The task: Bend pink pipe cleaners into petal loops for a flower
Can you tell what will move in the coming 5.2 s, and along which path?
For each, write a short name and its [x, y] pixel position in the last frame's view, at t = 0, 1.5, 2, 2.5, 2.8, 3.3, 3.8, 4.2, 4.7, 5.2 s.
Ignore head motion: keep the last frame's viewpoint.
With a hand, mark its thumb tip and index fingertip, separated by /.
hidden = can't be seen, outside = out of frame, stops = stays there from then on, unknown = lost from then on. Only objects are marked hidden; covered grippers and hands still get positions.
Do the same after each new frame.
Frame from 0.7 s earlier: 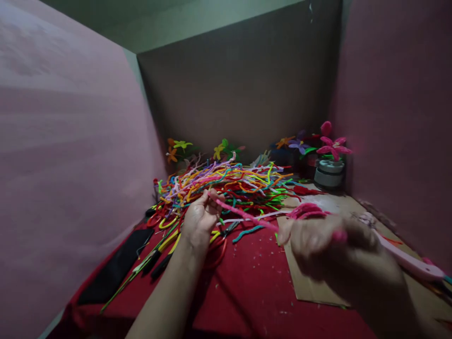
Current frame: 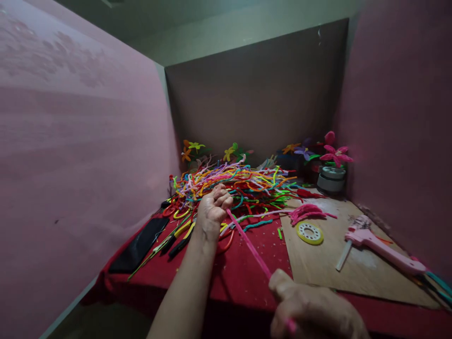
pink pipe cleaner: [253, 250] [262, 191] [256, 185] [253, 193] [253, 198] [251, 201] stops
left hand: [220, 186]/[215, 188] [254, 189]/[254, 189] [263, 196]/[262, 193] [266, 199]/[266, 202] [262, 195]/[263, 199] [253, 188]/[253, 198] [253, 189]/[255, 198] [252, 189]/[254, 195] [252, 188]/[249, 199] [252, 192]/[252, 192]
right hand: [287, 300]/[280, 312] [284, 189]/[282, 185] [266, 202]/[262, 206] [262, 206]/[262, 218] [260, 207]/[258, 210] [258, 214]/[261, 225] [262, 208]/[256, 212] [257, 213]/[255, 214] [256, 215]/[254, 217] [259, 211]/[259, 216]

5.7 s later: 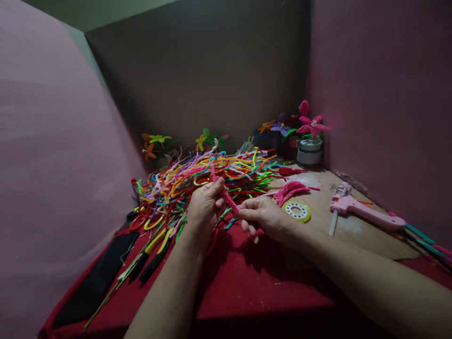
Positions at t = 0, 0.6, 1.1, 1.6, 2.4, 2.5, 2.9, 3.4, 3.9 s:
pink pipe cleaner: [227, 197] [233, 195] [230, 189] [234, 189] [236, 190] [236, 189] [239, 189] [235, 193] [234, 194]
left hand: [225, 178]/[224, 190] [236, 189]/[233, 194] [239, 190]/[235, 198] [243, 199]/[237, 205] [245, 198]/[242, 204] [244, 198]/[241, 204] [244, 206]/[247, 202] [242, 209]/[244, 211] [241, 211]/[243, 214]
right hand: [236, 212]/[240, 218] [243, 201]/[238, 210] [239, 211]/[242, 215] [241, 210]/[242, 216] [244, 209]/[244, 214] [244, 208]/[245, 213] [244, 210]/[247, 213] [243, 214]/[245, 216] [244, 216]/[244, 217]

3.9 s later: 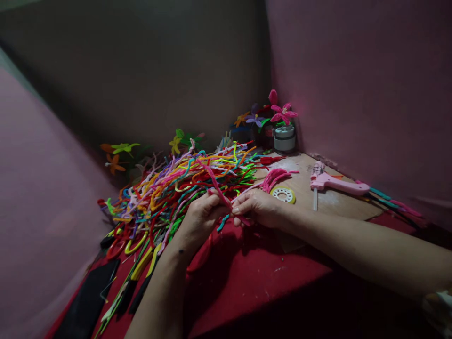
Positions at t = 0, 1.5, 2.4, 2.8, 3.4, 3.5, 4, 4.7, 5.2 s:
pink pipe cleaner: [220, 193] [225, 179] [230, 186] [228, 186] [237, 188] [236, 190] [233, 201] [235, 203] [232, 212]
left hand: [230, 209]/[233, 211] [217, 192]/[211, 183] [235, 195]/[229, 203] [229, 192]/[230, 196] [229, 195]/[233, 202] [230, 195]/[232, 204] [231, 200]/[232, 208] [235, 195]/[236, 201] [228, 195]/[230, 200]
right hand: [234, 213]/[235, 214] [241, 189]/[241, 193] [236, 199]/[236, 207] [234, 195]/[236, 200] [237, 194]/[239, 202] [241, 184]/[238, 191] [235, 201]/[243, 210] [236, 201]/[241, 207] [232, 210]/[235, 219]

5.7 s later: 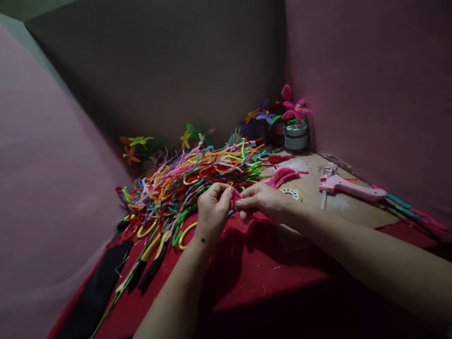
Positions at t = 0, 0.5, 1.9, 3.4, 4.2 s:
pink pipe cleaner: [235, 200] [238, 201] [244, 197] [245, 187] [241, 191]
left hand: [232, 189]/[233, 194] [235, 192]/[235, 203] [244, 191]/[245, 199] [239, 197]/[244, 189] [238, 205]/[241, 209]
right hand: [234, 205]/[239, 213] [236, 210]/[239, 216] [241, 190]/[247, 193] [246, 188]/[247, 191] [244, 199]/[246, 202]

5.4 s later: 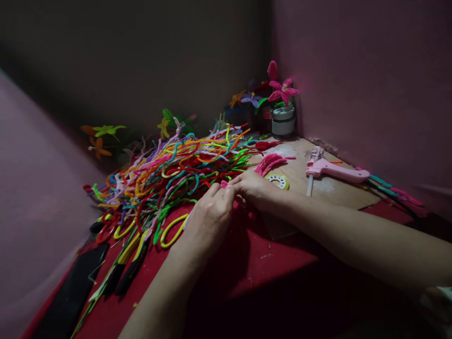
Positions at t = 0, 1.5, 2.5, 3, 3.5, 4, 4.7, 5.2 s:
left hand: [230, 201]/[237, 200] [227, 192]/[228, 197] [224, 186]/[223, 191] [233, 212]/[235, 220] [225, 191]/[221, 190] [234, 190]/[227, 190] [221, 187]/[219, 189] [224, 188]/[220, 191]
right hand: [231, 196]/[232, 197] [229, 192]/[233, 191] [232, 182]/[232, 177] [232, 182]/[234, 181] [230, 178]/[231, 180] [228, 181]/[230, 182] [223, 187]/[227, 186] [221, 180]/[225, 181]

